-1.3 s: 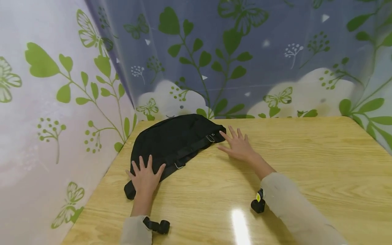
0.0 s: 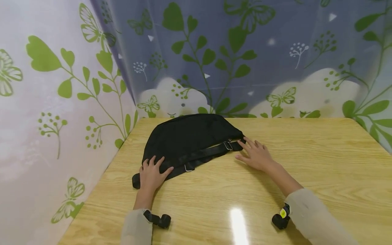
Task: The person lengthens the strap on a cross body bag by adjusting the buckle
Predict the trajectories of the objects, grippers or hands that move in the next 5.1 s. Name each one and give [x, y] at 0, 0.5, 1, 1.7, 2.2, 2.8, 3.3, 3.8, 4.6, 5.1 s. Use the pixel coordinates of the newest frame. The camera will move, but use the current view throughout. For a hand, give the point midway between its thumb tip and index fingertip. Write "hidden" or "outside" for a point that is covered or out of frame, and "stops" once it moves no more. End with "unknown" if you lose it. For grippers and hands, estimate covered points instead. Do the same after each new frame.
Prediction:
black crossbody bag with strap: [189, 142] [201, 141] [202, 142] [219, 142] [228, 142] [236, 141] [242, 141] stops
left hand: [170, 160] [181, 159] [183, 160] [194, 156] [200, 152] [207, 151] [212, 150] [237, 153] [271, 158] [271, 158]
right hand: [236, 147] [247, 148] [241, 145] [258, 151] [265, 154] [273, 156] [280, 157] [275, 161] stops

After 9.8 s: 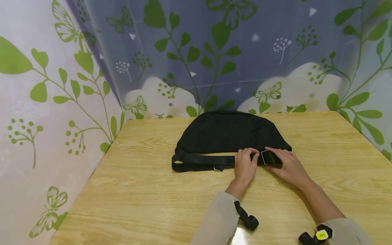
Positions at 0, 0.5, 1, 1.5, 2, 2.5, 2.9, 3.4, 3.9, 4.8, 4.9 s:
left hand: [256, 152] [258, 154] [263, 155] [260, 156] [261, 157] [261, 157] [259, 156] [258, 154] stops
right hand: [263, 157] [265, 156] [267, 154] [273, 152] [269, 153] [268, 154] [270, 153] [272, 151] [273, 150] [263, 156] [263, 156]

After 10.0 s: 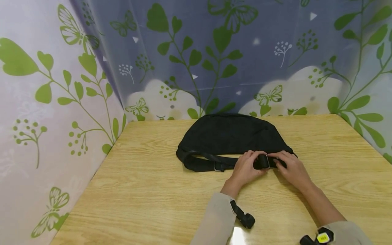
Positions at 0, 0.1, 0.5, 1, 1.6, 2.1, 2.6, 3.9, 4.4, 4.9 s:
left hand: [263, 160] [262, 160] [257, 157] [261, 160] [262, 160] [260, 157] [257, 158] [251, 153] [254, 153] [250, 153]
right hand: [268, 157] [269, 157] [273, 154] [270, 155] [269, 157] [275, 153] [271, 153] [261, 156] stops

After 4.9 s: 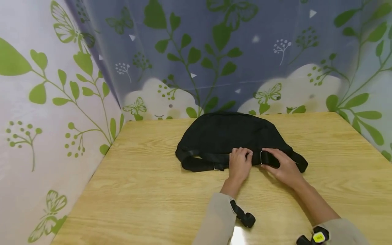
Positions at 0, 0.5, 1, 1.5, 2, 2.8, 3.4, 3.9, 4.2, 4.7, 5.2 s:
left hand: [250, 152] [249, 152] [254, 152] [251, 152] [253, 151] [258, 157] [257, 159] [254, 156] [253, 155] [251, 153] [250, 151]
right hand: [260, 157] [259, 157] [258, 159] [259, 158] [259, 158] [260, 157] [263, 156] [267, 154] [271, 152] [275, 151] [275, 151]

